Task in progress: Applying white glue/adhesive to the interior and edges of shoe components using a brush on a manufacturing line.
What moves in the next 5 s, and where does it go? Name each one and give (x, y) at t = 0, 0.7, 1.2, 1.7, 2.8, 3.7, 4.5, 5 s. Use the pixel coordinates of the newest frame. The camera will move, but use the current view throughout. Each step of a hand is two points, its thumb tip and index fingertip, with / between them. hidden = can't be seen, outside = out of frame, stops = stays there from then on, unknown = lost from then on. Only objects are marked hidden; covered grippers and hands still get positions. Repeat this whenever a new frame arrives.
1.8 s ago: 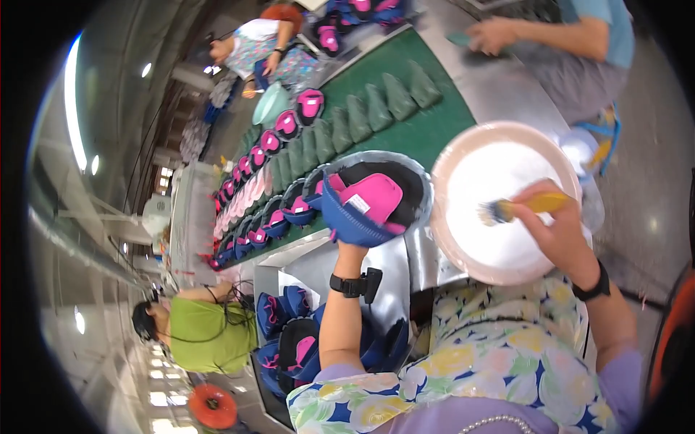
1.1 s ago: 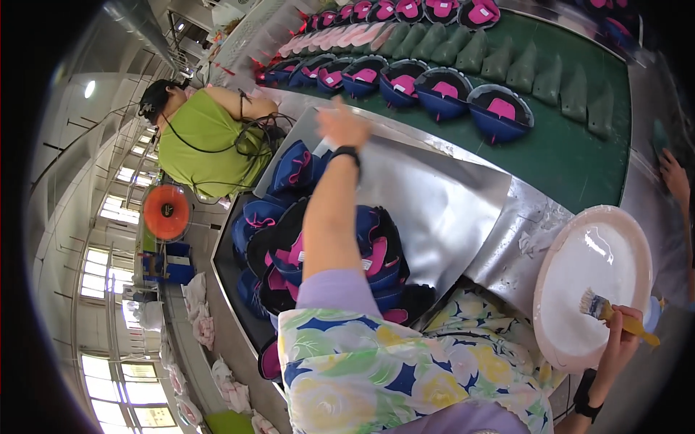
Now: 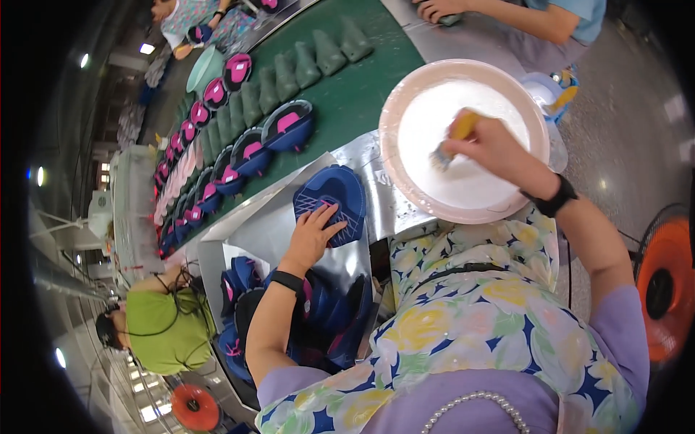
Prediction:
yellow-handled glue brush: (456, 138) (470, 78) (478, 119) (487, 130) (490, 128) (519, 119) (548, 114) (538, 131)
navy and pink shoe upper: (330, 204) (362, 168) (357, 140) (350, 141) (412, 200) (365, 144) (313, 109) (313, 109)
left hand: (324, 239)/(340, 220) (324, 159)/(324, 135) (359, 147)/(358, 125) (332, 134)/(336, 116) (357, 178)/(363, 158) (304, 153)/(307, 142) (242, 214)/(218, 210) (308, 276)/(292, 247)
right hand: (451, 149)/(456, 140) (468, 92)/(478, 84) (471, 110)/(478, 118) (478, 133)/(481, 129) (484, 137)/(489, 129) (510, 126)/(522, 114) (554, 109)/(549, 107) (535, 129)/(533, 122)

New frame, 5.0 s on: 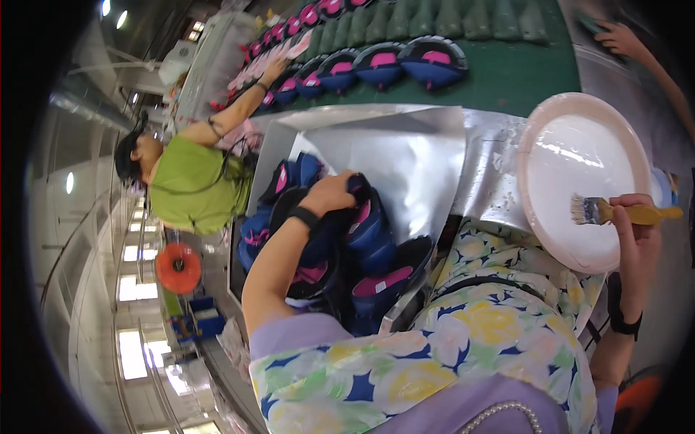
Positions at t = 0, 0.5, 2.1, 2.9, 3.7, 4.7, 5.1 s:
yellow-handled glue brush: (621, 213) (610, 221) (649, 157) (632, 189) (603, 184) (632, 217) (627, 213)
navy and pink shoe upper: (353, 195) (394, 145) (502, 114) (491, 126) (514, 174) (467, 80) (444, 57)
left hand: (352, 201)/(352, 168) (371, 165)/(378, 156) (493, 84)/(499, 68) (481, 97)/(484, 75) (503, 141)/(514, 130) (450, 79)/(449, 63) (417, 79)/(418, 64)
right hand: (620, 209)/(622, 202) (615, 217)/(619, 213) (641, 151)/(647, 162) (626, 192)/(631, 186) (597, 189)/(602, 187) (629, 218)/(632, 216) (627, 217)/(630, 213)

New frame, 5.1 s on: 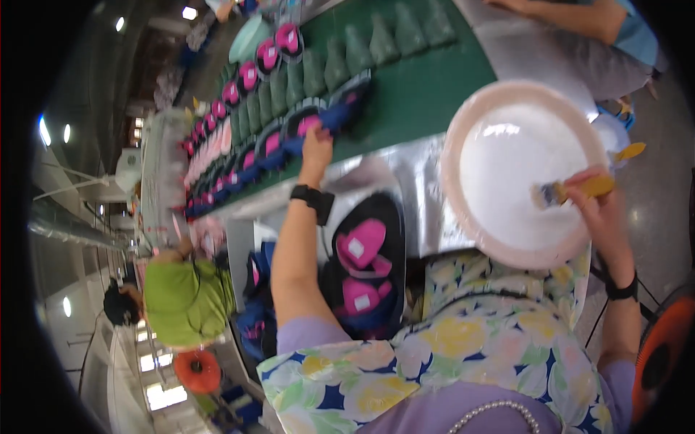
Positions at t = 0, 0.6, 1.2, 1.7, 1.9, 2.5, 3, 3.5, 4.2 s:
yellow-handled glue brush: (572, 190) (547, 179) (502, 202) (555, 123) (565, 116) (532, 169) (481, 214) (537, 174) (578, 177)
navy and pink shoe upper: (367, 237) (358, 223) (376, 207) (411, 181) (432, 167) (440, 138) (475, 228) (493, 228) hidden
left hand: (335, 138)/(331, 123) (345, 229)/(351, 199) (379, 213)/(385, 194) (356, 139)/(368, 116) (375, 123)/(385, 99) (414, 139)/(408, 113) (444, 166)/(456, 150) (462, 183)/(486, 173) unknown
right hand: (574, 195)/(576, 188) (537, 182)/(544, 179) (505, 209)/(508, 197) (552, 139)/(559, 123) (553, 133)/(567, 118) (524, 167)/(525, 168) (509, 212)/(498, 199) (526, 194)/(535, 176) (564, 197)/(569, 184)

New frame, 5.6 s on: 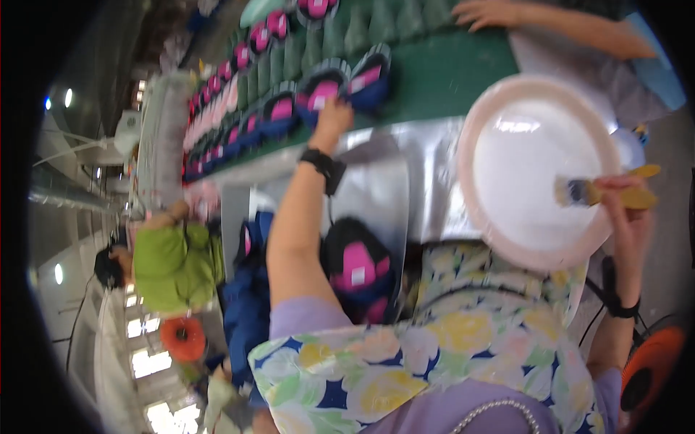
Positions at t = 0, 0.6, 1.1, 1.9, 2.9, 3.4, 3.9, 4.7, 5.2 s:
yellow-handled glue brush: (603, 193) (584, 220) (567, 191) (564, 155) (553, 164) (526, 215) (578, 175) (589, 176) (608, 191)
navy and pink shoe upper: (358, 264) (358, 254) (362, 155) (347, 154) (413, 200) (449, 227) (446, 187) (414, 106) (389, 71)
left hand: (326, 123)/(324, 111) (376, 233)/(382, 228) (350, 191)/(341, 202) (334, 143)/(332, 110) unknown
right hand: (609, 195)/(609, 184) (587, 218)/(588, 206) (565, 190)/(569, 184) (555, 168)/(566, 160) (546, 161)/(544, 159) (512, 226)/(527, 212) (562, 191)/(571, 180) (581, 181)/(586, 176) (606, 187)/(606, 181)

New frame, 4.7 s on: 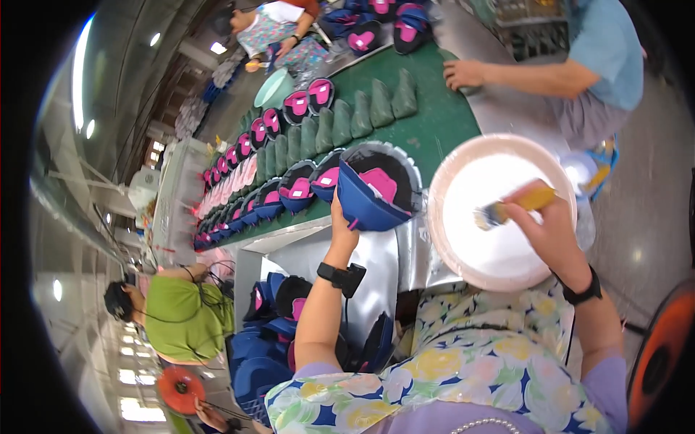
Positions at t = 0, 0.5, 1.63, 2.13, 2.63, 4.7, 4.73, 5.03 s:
yellow-handled glue brush: (515, 205) (543, 211) (514, 247) (498, 252) (499, 241) (452, 248) (441, 255) (455, 223)
navy and pink shoe upper: (379, 187) (326, 173) stops
navy and pink shoe upper: (376, 342) (376, 342) (365, 338) (356, 337) (345, 288) (426, 296) (429, 305) (437, 282)
left hand: (360, 203)/(347, 179) (325, 188)/(314, 177) (372, 342)/(382, 315) (363, 329)/(369, 300) (334, 294)/(347, 270) (389, 241)/(374, 211) (397, 249)/(383, 219) (417, 248)/(409, 214)
right hand: (507, 212)/(513, 206) (540, 209)/(540, 204) (509, 248)/(513, 244) (499, 247)/(500, 242) (495, 239)/(497, 236) (443, 254)/(448, 236) (435, 264)/(440, 246) (447, 236)/(458, 225)

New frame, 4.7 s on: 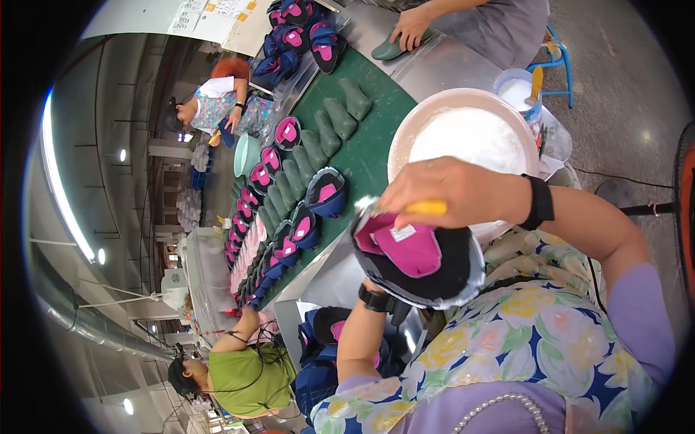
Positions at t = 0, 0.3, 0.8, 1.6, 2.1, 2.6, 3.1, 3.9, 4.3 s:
yellow-handled glue brush: (404, 206) (415, 177) (438, 170) (456, 161) (502, 138) (479, 155) (482, 177) (454, 183) (412, 130)
navy and pink shoe upper: (418, 255) (414, 232) (408, 225) (370, 201) (334, 175) (329, 183) stops
navy and pink shoe upper: (330, 325) (330, 325) (330, 325) (330, 325) (330, 325) (337, 338) (353, 297) (328, 257) (374, 202)
left hand: (387, 226)/(364, 206) (404, 217)/(385, 193) (384, 228)/(380, 201) (368, 223)/(352, 210) (344, 196)/(326, 186) (343, 318)/(337, 319) (361, 275)/(355, 253) (318, 263)/(321, 249) (320, 203)/(343, 186)
right hand: (404, 216)/(399, 199) (413, 192)/(420, 178) (436, 184)/(438, 172) (453, 174)/(458, 165) (501, 139)/(501, 135) (475, 151)/(476, 148) (478, 174)/(481, 171) (456, 194)/(459, 181) (409, 145)/(418, 134)

